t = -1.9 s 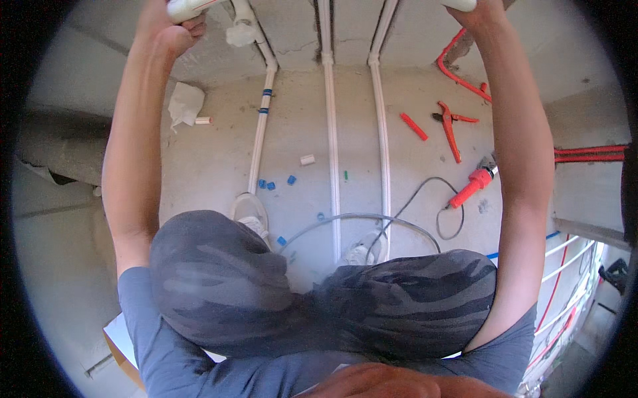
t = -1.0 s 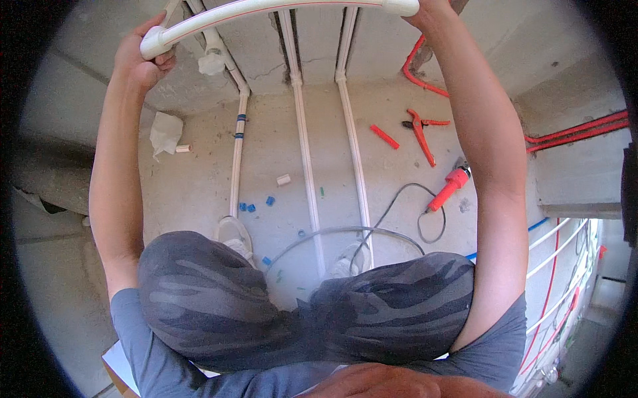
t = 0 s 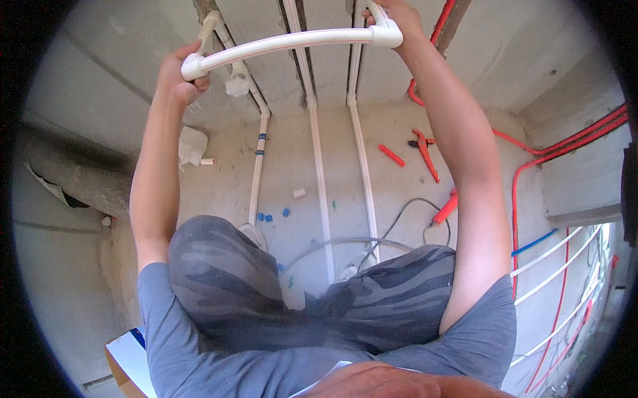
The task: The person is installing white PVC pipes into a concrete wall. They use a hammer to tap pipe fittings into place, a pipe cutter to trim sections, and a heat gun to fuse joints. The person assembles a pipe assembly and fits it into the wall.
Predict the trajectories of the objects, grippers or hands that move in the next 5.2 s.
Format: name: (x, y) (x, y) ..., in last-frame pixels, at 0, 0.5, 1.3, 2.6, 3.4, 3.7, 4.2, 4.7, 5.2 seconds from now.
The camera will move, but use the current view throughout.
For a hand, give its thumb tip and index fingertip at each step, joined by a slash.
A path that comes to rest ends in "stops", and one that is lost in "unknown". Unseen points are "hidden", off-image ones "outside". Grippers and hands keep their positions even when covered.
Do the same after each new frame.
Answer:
white pipe assembly with elbow fittings: (297, 40) (292, 39) (209, 59) (300, 66) (297, 52) (289, 49) (200, 64) (299, 36) (195, 64)
left hand: (197, 43)/(201, 52) (189, 43)/(209, 51) (260, 163)/(257, 167) (208, 45)/(214, 54) (200, 44)/(205, 55) (197, 41)/(202, 49) (196, 37)/(202, 40) stops
right hand: outside/(365, 2) outside/(366, 1) outside (383, 3)/(378, 14) outside/(363, 9) outside/(358, 5) outside/(368, 1) outside outside

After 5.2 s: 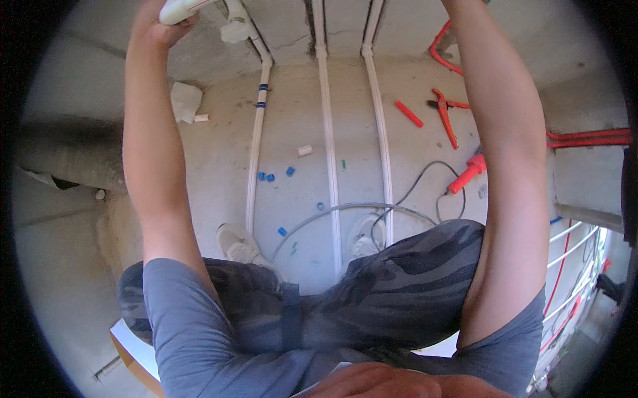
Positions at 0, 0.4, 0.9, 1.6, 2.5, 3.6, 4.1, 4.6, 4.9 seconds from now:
white pipe assembly with elbow fittings: (182, 8) (186, 8) outside outside outside (349, 230) (330, 225) stops
left hand: outside outside (246, 11)/(259, 13) outside outside outside outside outside outside
right hand: outside outside outside outside outside (393, 172)/(396, 158) (393, 176)/(403, 160) (449, 142)/(453, 103) (453, 132)/(456, 119)

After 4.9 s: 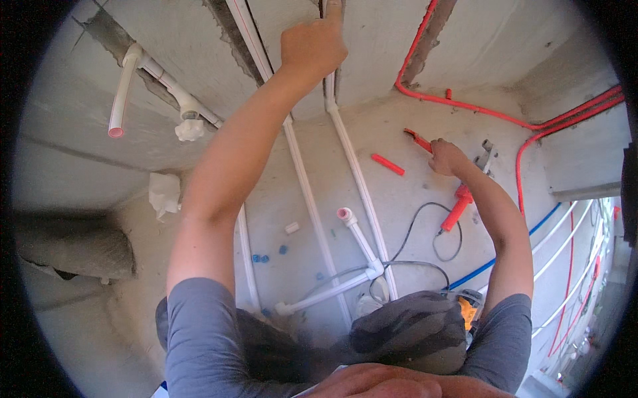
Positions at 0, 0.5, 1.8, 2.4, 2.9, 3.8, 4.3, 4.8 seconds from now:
red pipe cutter: (427, 145) (422, 7) (354, 10) (337, 29) (330, 25) (351, 24) stops
left hand: (329, 39)/outside (329, 36)/outside (344, 35)/(340, 37) (344, 25)/(336, 35) (342, 17)/(335, 33) (348, 38)/(343, 14) (349, 37)/outside (354, 35)/(345, 25)
right hand: (432, 164)/(433, 148) (385, 7)/outside outside/(390, 19) outside/(393, 15) outside/(390, 11) outside/(399, 6) stops

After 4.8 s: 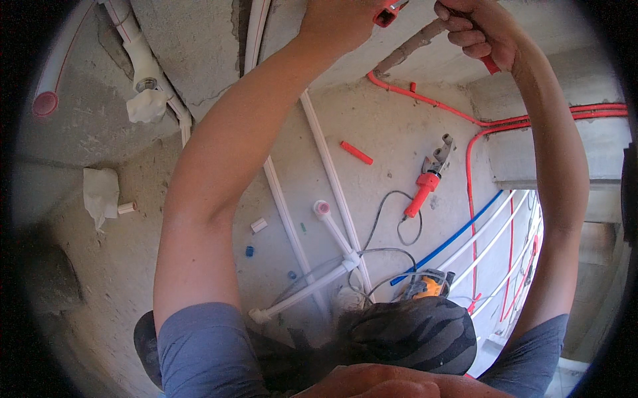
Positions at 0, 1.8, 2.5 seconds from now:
red pipe cutter: (390, 12) (397, 250) (381, 112)
left hand: (374, 20)/(368, 8) outside outside
right hand: outside/(452, 15) (418, 279)/(379, 255) (375, 155)/(379, 114)

